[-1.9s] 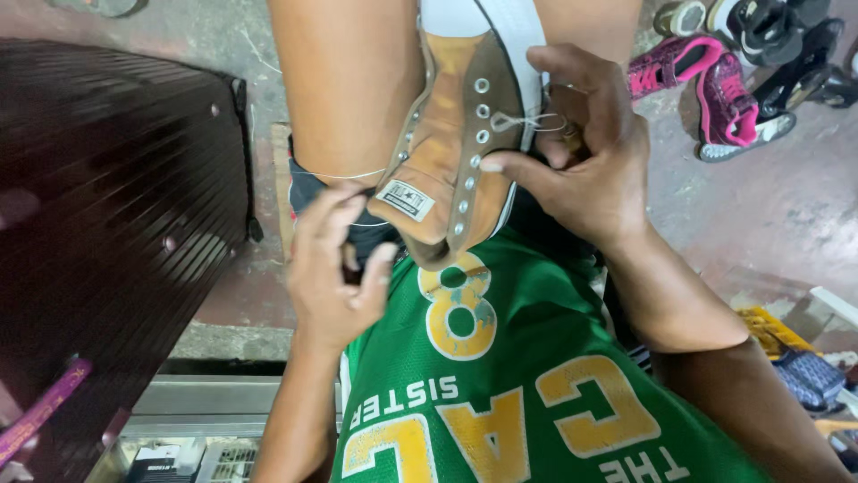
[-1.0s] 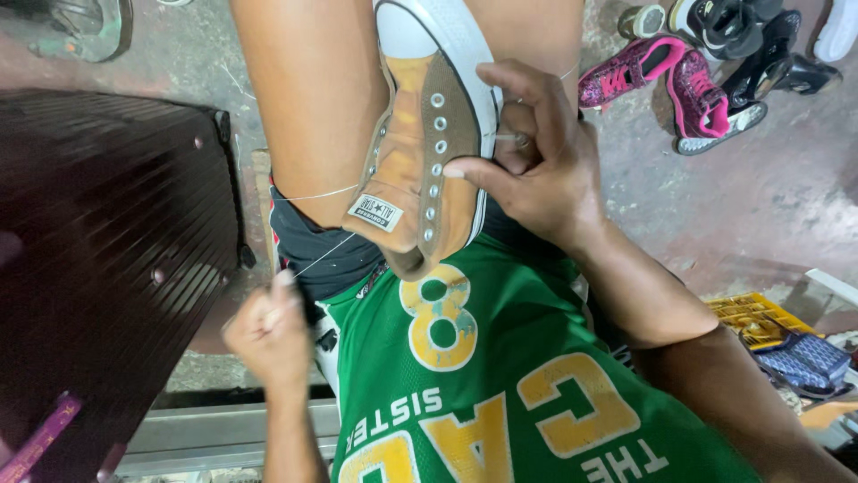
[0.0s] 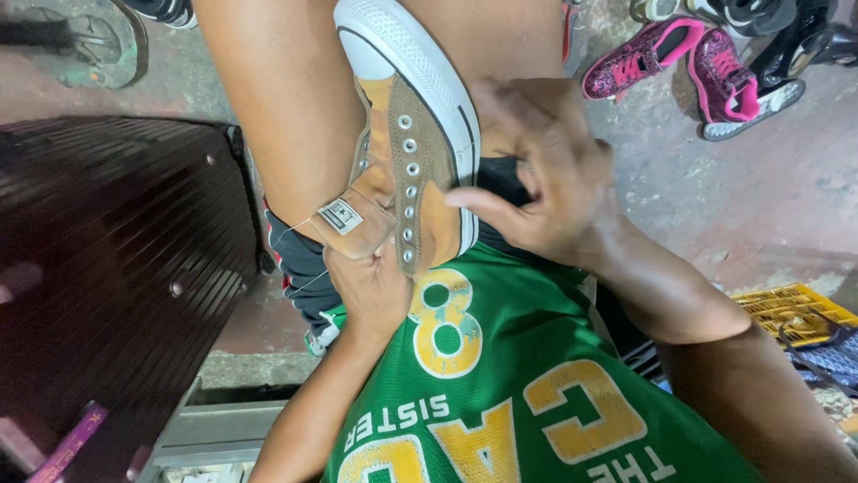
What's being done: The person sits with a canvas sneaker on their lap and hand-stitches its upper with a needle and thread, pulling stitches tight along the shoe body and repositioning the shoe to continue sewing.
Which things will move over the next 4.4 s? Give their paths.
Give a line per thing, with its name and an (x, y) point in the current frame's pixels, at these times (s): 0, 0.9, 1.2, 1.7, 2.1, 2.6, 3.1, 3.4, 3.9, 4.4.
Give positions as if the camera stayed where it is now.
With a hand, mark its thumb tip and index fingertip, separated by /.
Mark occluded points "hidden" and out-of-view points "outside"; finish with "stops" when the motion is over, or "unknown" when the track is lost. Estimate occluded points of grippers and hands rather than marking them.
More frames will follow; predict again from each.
tan canvas sneaker: (405, 145) (408, 145) (409, 140) (398, 131) (388, 112) (412, 156) (408, 140) (404, 140) (411, 137) (410, 136)
wooden-handled stitching awl: hidden hidden (502, 176) (550, 127) (588, 87) (638, 36) (533, 152) (528, 159) (480, 158) (458, 139)
white sewing thread: (302, 225) (501, 150) (296, 219) (508, 81) (504, 34) (527, 75) (523, 80) (523, 80) (523, 80) (536, 63)
left hand: (390, 224)/(399, 222) (402, 227)/(405, 206) (405, 212)/(395, 198) (414, 213)/(406, 208) (414, 219)/(395, 194) (392, 265)/(399, 210) (395, 245)/(390, 200) (392, 242)/(387, 197) (428, 254)/(419, 236) (415, 258)/(405, 244)
right hand: (452, 203)/(490, 83) (542, 137)/(529, 145) (511, 137)/(501, 146) (417, 132)/(453, 147) (384, 37)/(426, 65) outside (481, 150)/(496, 143) (484, 146)/(488, 132) (477, 157)/(482, 142) (467, 140)/(482, 122)

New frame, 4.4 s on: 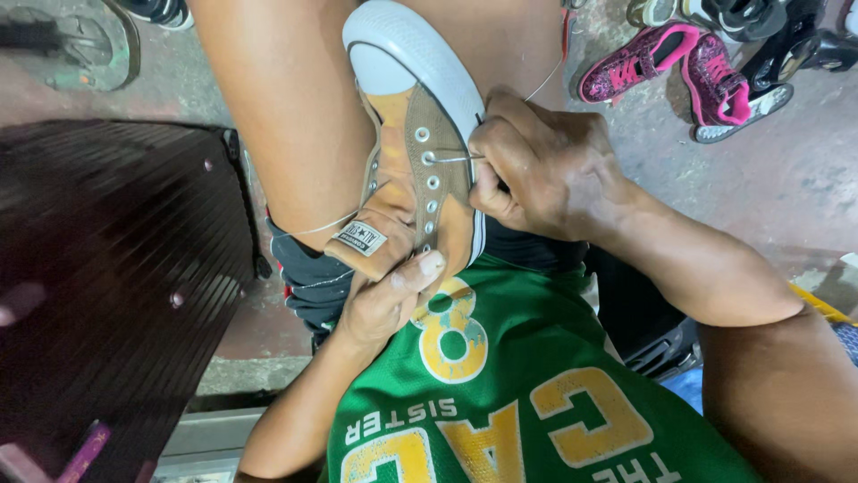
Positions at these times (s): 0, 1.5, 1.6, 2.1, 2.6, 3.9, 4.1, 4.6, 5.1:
wooden-handled stitching awl: (469, 158) hidden hidden (568, 165) (506, 177) (499, 169) (501, 166) (502, 162) (490, 138)
white sewing thread: (543, 85) (528, 108) (532, 106) (495, 169) (534, 103) (531, 110) stops
left hand: (424, 269)/(414, 255) (425, 270)/(412, 241) (421, 289)/(414, 234) (394, 276)/(411, 247) (420, 234)/(410, 226) (423, 262)/(403, 199) (425, 259)/(408, 199) (436, 261)/(428, 213) (463, 262)/(428, 265)
right hand: (477, 158)/(493, 144) (566, 60)/(571, 53) (564, 105)/(575, 85) (525, 174)/(538, 164) (466, 174)/(481, 176) (518, 181)/(498, 154) (518, 179)/(498, 148) (529, 183)/(503, 142) (549, 187)/(503, 140)

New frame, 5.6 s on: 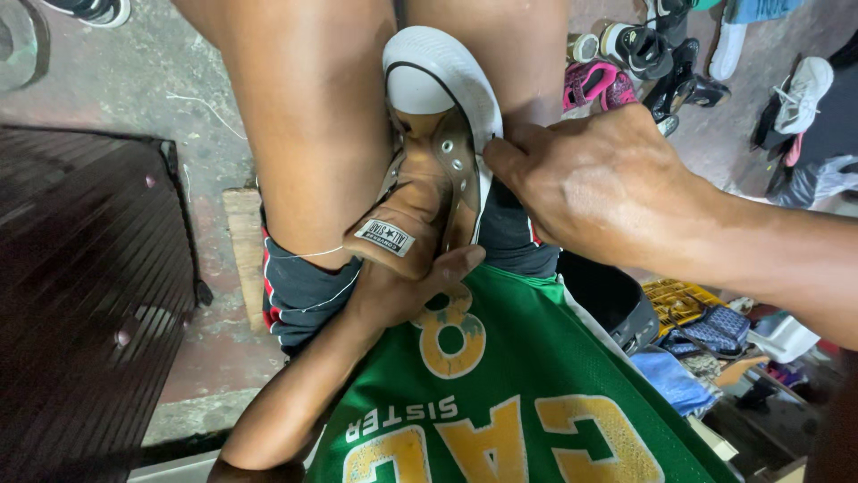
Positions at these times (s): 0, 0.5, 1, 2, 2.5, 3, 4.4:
tan canvas sneaker: (432, 161) (443, 170) (455, 171) (455, 171) (441, 172) (423, 176) (422, 172)
wooden-handled stitching awl: (535, 163) (554, 161) (573, 159) (586, 166) hidden hidden (521, 161)
white sewing thread: (308, 254) (308, 254) (330, 244) (368, 327) (323, 241) (309, 244) (304, 251)
left hand: (477, 253)/(456, 180) (442, 313)/(424, 294) (311, 338)/(269, 305) (333, 378)/(337, 364) (419, 247)/(429, 268) (426, 227)/(435, 221) (423, 267)/(420, 251)
right hand: (538, 197)/(502, 144) (525, 190)/(519, 170) (549, 168)/(551, 154) (550, 174)/(540, 162) (547, 185)/(542, 172) (557, 170)/(572, 163) (512, 178)/(569, 164)

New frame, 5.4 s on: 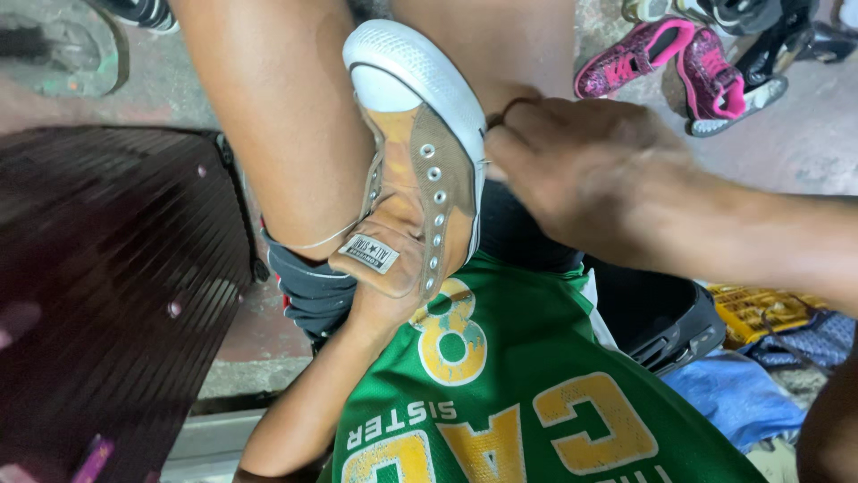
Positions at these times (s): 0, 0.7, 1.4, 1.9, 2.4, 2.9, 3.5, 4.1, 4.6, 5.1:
tan canvas sneaker: (418, 164) (424, 155) (439, 141) (433, 160) stops
wooden-handled stitching awl: hidden (562, 125) (514, 175) (524, 181) (546, 175) (538, 159) (519, 169) (513, 168) hidden hidden
white sewing thread: (322, 240) (520, 145) (510, 172) (481, 186) (486, 180) (489, 160) (473, 166) (470, 157) (501, 185) (463, 183)
left hand: (431, 258)/(423, 236) (363, 302)/(371, 285) (494, 164)/(495, 151) (460, 177)/(460, 113) (429, 197)/(463, 140) (469, 177)/(472, 137) (483, 170)/(482, 147) (478, 167)/(473, 158) (478, 180)/(479, 172) (425, 193)/(448, 127)
right hand: (517, 168)/(519, 155) (569, 148)/(579, 124) (530, 206)/(534, 167) (504, 186)/(519, 148) (521, 192)/(540, 175) (516, 200)/(526, 142) (545, 180)/(521, 155) (533, 185)/(500, 166) (529, 194)/(526, 194) (504, 180)/(519, 153)

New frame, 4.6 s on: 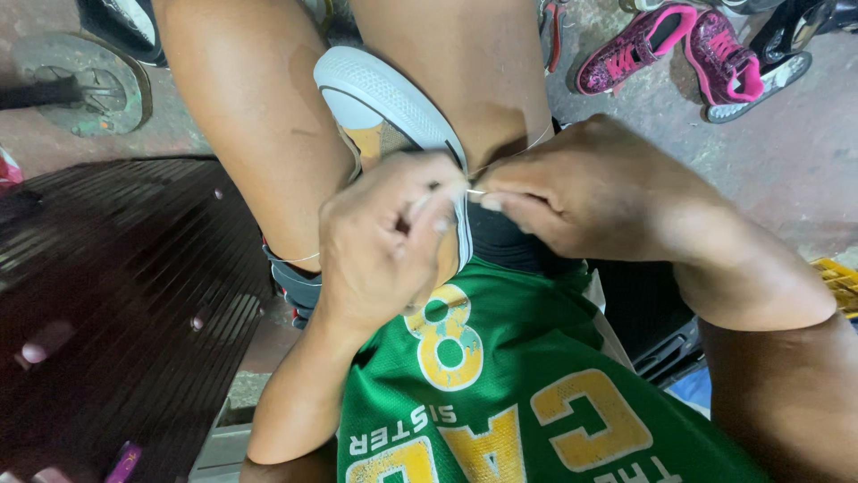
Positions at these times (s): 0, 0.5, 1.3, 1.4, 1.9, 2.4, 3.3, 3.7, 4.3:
tan canvas sneaker: (399, 168) (399, 168) (399, 168) (399, 168) (399, 168) (392, 189) (382, 195) (384, 194) (394, 172)
wooden-handled stitching awl: hidden hidden hidden (713, 40) (487, 210) (500, 179) (490, 163) (492, 159) (489, 136)
white sewing thread: (472, 192) (432, 193) (475, 216) (467, 206) (461, 219) (470, 159) (479, 132) (459, 150) (293, 253)
left hand: (446, 189)/(444, 182) (393, 205)/(407, 142) (496, 237)/(410, 96) (488, 233)/(390, 100) (459, 224)/(402, 139) (337, 277)/(328, 310) (310, 317)/(301, 342) (328, 296)/(317, 289) (327, 299)/(321, 295)
right hand: (502, 198)/(502, 198) (477, 186)/(486, 160) outside outside/(667, 9) (515, 204)/(498, 165) (437, 222)/(463, 125) (434, 193)/(455, 113) (433, 190)/(448, 116) (436, 165)/(455, 102)

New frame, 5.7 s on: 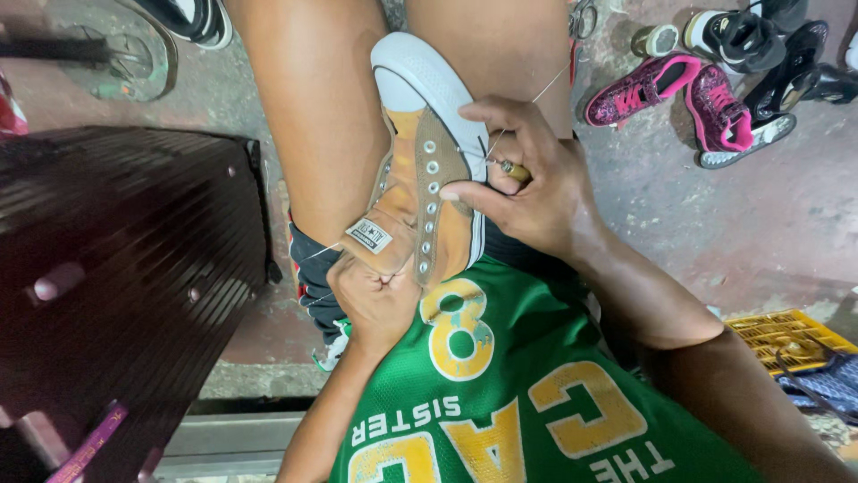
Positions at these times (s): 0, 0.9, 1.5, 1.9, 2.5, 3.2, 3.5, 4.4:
tan canvas sneaker: (426, 164) (431, 163) (432, 164) (431, 165) (432, 163) (399, 142) (388, 122) (433, 167)
wooden-handled stitching awl: (512, 169) (560, 181) (535, 183) (588, 160) (574, 157) hidden hidden (507, 161)
white sewing thread: (496, 141) (506, 167) (499, 168) (320, 246) (508, 161) (303, 229) (281, 217) (538, 112)
left hand: (409, 248)/(407, 254) (401, 238)/(399, 229) (403, 237)/(391, 255) (397, 262)/(395, 235) (414, 239)/(416, 227) (411, 247)/(420, 234) (414, 247)/(420, 223) (389, 258)/(411, 199)
right hand: (444, 190)/(476, 102) (522, 225)/(545, 101) (491, 203)/(507, 163) (526, 163)/(550, 146) (544, 162)/(546, 177) (428, 139)/(441, 147) (421, 97)/(430, 107) (531, 178)/(514, 150)

